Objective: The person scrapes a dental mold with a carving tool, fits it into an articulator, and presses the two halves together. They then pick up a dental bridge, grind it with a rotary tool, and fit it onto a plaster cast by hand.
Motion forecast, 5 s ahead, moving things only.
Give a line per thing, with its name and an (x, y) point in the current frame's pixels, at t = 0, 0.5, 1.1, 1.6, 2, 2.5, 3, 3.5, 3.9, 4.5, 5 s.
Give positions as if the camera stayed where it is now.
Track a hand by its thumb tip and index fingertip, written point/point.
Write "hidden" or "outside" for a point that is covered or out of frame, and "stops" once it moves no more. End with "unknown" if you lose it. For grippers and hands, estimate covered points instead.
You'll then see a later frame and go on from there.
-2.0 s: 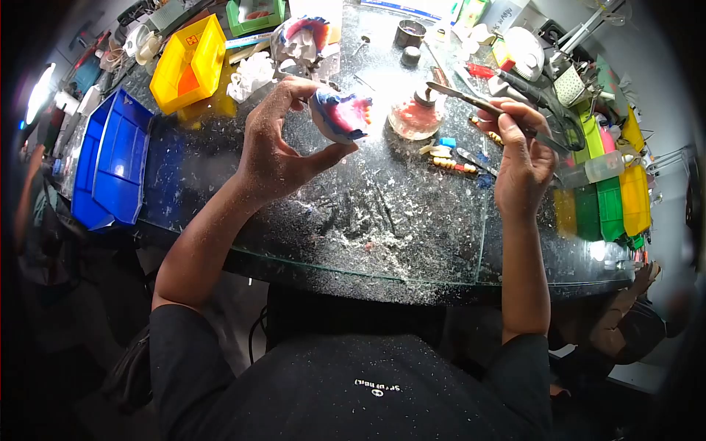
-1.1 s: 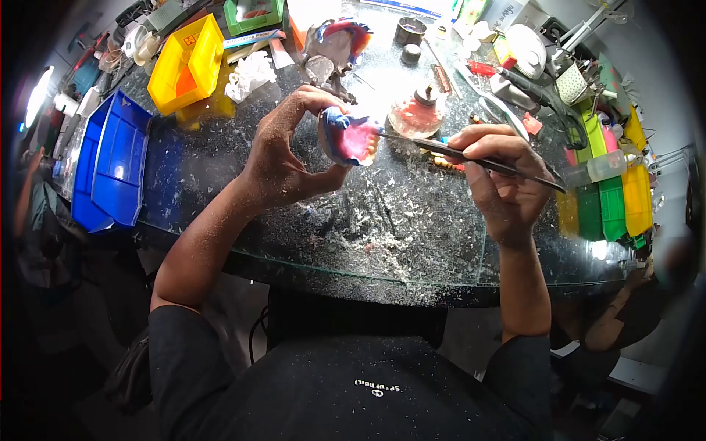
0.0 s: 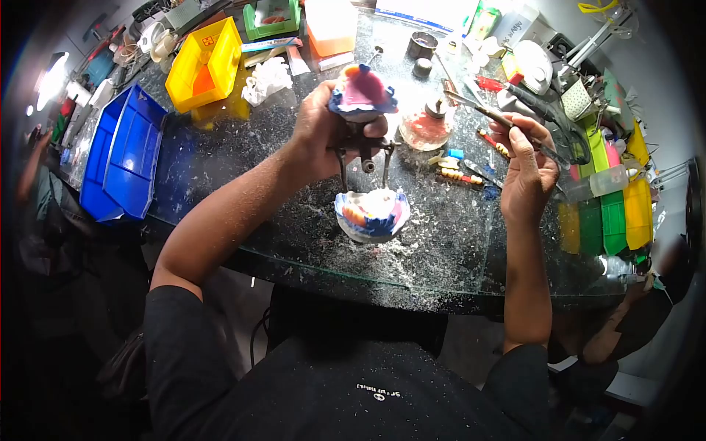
metal articulator with blue and pink dental casts: (365, 152) (363, 157) (366, 101) (373, 100) (373, 96) (344, 149) (354, 177) (349, 181) (350, 176) (344, 159) (317, 114)
wax carving knife: (503, 121) (536, 133) (567, 152) (570, 157) (562, 152) (479, 136) (426, 177) (429, 180) (509, 127) (508, 127) (516, 129)
left hand: (340, 80)/(388, 100) (363, 81)/(390, 92) (407, 72)/(413, 66) (432, 80)/(441, 68) (426, 67)/(429, 53) (324, 82)/(362, 95) (337, 110)/(374, 130) (339, 115)/(373, 139) (325, 104)/(367, 128) (296, 73)/(346, 90) (259, 55)/(305, 49)
right hand: (518, 131)/(515, 117) (532, 129)/(529, 115) (549, 142)/(551, 144) (551, 144)/(552, 146) (546, 143)/(547, 143) (433, 234)/(466, 177) (387, 256)/(417, 225) (389, 259)/(416, 228) (519, 135)/(510, 117) (523, 135)/(514, 123) (517, 135)/(513, 122)

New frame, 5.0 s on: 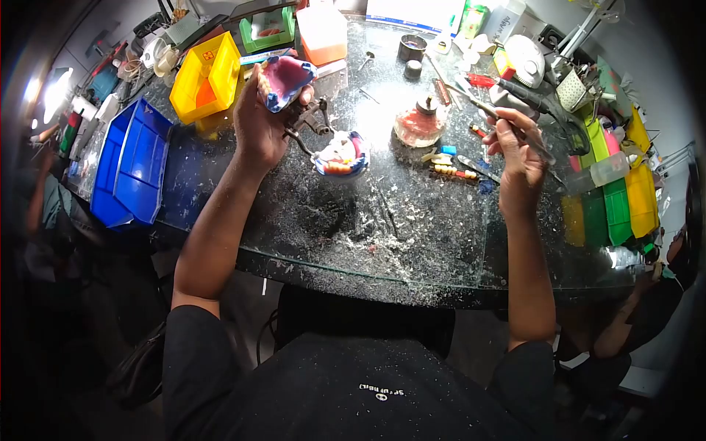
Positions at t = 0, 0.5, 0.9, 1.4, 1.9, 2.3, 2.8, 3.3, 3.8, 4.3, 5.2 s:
metal articulator with blue and pink dental casts: (310, 119) (313, 120) (312, 120) (329, 98) (354, 99) (345, 98) (344, 99) (344, 97) (344, 98) (343, 98) (307, 104)
wax carving knife: (502, 119) (491, 129) (492, 131) (497, 117) (471, 133) (462, 143) (460, 142) (463, 146) (465, 149) (468, 148) (491, 124)
left hand: (254, 68)/(296, 59) (265, 72)/(297, 63) (260, 71)/(299, 68) (283, 82)/(307, 65) (368, 166)/(358, 122) (372, 164)/(354, 117) (374, 165)/(353, 118) (373, 164)/(353, 117) (374, 164)/(354, 118) (371, 163)/(353, 116) (247, 80)/(279, 64)
right hand: (503, 125)/(498, 113) (483, 136)/(484, 121) (484, 136)/(484, 123) (505, 123)/(497, 112) (499, 134)/(487, 125) (478, 144)/(472, 136) (480, 143)/(472, 134) (480, 147)/(474, 138) (477, 150)/(474, 142) (474, 153)/(477, 141) (478, 138)/(483, 119)

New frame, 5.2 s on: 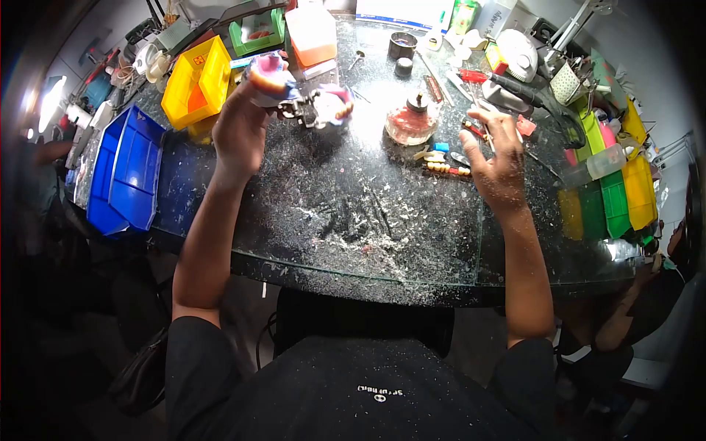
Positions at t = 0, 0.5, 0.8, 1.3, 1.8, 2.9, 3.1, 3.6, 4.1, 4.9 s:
metal articulator with blue and pink dental casts: (296, 106) (299, 131) (297, 131) (305, 151) (312, 157) (327, 107) (350, 101) (348, 100) (323, 149) (327, 168)
wax carving knife: (483, 119) (486, 117) (493, 121) (487, 121) (484, 120) (514, 127) (523, 115) (517, 120) (486, 121) (486, 121)
left hand: (235, 84)/(267, 67) (250, 83)/(289, 71) (248, 82)/(290, 74) (267, 88)/(305, 101) (279, 92)/(318, 106) (371, 46)/(360, 76) (411, 60)/(380, 83) (396, 54)/(367, 80) (300, 89)/(340, 98) (313, 102)/(354, 120)
right hand: (470, 134)/(475, 115) (482, 131)/(476, 123) (466, 134)/(478, 124) (461, 140)/(474, 124) (462, 139)/(474, 120) (487, 131)/(499, 112) (495, 132)/(506, 113) (488, 135)/(501, 116) (460, 142)/(475, 121) (464, 137)/(478, 114)

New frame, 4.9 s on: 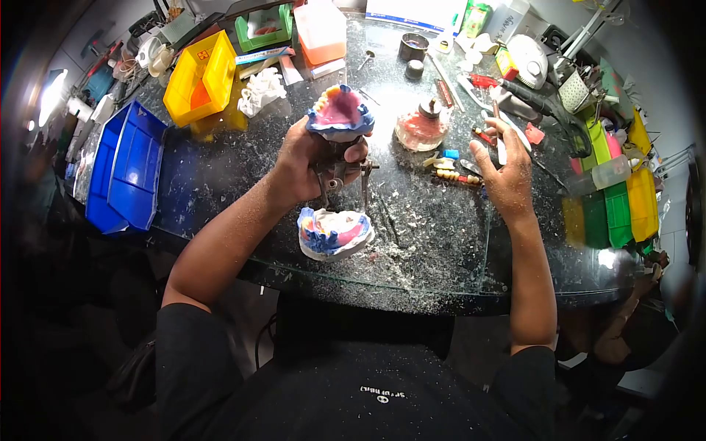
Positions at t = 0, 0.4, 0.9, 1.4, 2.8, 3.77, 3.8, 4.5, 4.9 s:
metal articulator with blue and pink dental casts: (336, 174) (336, 180) (350, 178) (340, 151) (397, 76) (347, 157) (349, 158) (361, 183) (364, 176)
wax carving knife: (499, 130) (497, 131) (494, 130) (494, 130) (513, 129) (483, 128) stops
left hand: (323, 105)/(366, 125) (330, 105)/(368, 132) (325, 99)/(368, 128) (314, 81)/(344, 94) (425, 101)/(407, 49) (314, 98)/(355, 105) (317, 99)/(359, 107) (342, 111)/(380, 131) (347, 103)/(380, 126)
right hand: (476, 145)/(490, 122) (477, 144)/(490, 121) (471, 149)/(487, 124) (470, 150)/(487, 125) (483, 150)/(504, 122) (401, 231)/(416, 186) (395, 235)/(408, 191) (400, 239)/(413, 215) (404, 228)/(413, 208)

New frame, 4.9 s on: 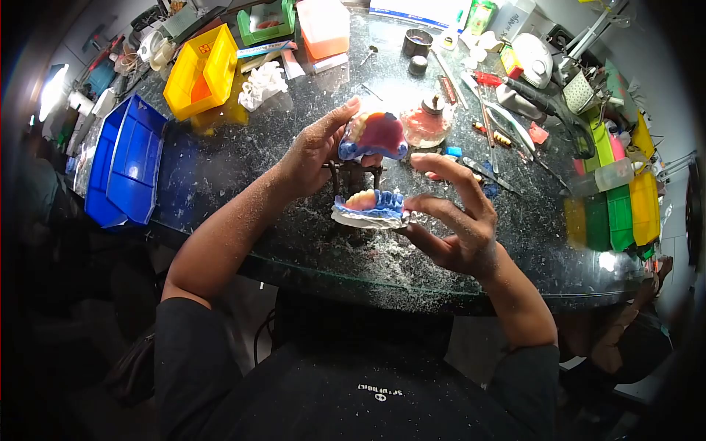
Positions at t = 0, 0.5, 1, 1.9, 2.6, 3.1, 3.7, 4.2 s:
metal articulator with blue and pink dental casts: (364, 172) (364, 177) (363, 185) (365, 195) (359, 203) (357, 208) (357, 205) (361, 174)
left hand: (348, 97)/(382, 122) (351, 111)/(378, 124) (342, 134)/(363, 137) (365, 155)/(388, 167) (357, 179)/(386, 174) (355, 191)/(386, 176) (354, 182)/(386, 174) (338, 95)/(361, 112)
right hand: (404, 226)/(413, 205) (402, 224)/(413, 203) (401, 229)/(409, 207) (399, 232)/(406, 212) (395, 235)/(403, 217) (389, 239)/(402, 221) (390, 236)/(400, 219) (399, 227)/(406, 212)

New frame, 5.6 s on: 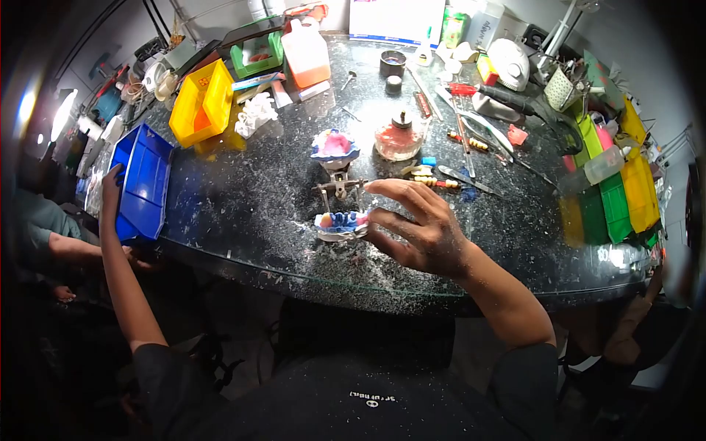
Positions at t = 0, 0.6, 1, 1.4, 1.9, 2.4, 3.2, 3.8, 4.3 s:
white paper slip: hidden hidden hidden (116, 169) (87, 205) (66, 223) (60, 245) (71, 258) (87, 258)
left hand: (122, 172)/(123, 167) (138, 167)/(140, 161) (135, 167)/(138, 159) (112, 171)/(116, 160) (82, 185)/(82, 174) (63, 197)/(58, 191) (54, 220)/(47, 217) (64, 233)/(59, 217) (74, 243)/(68, 227)

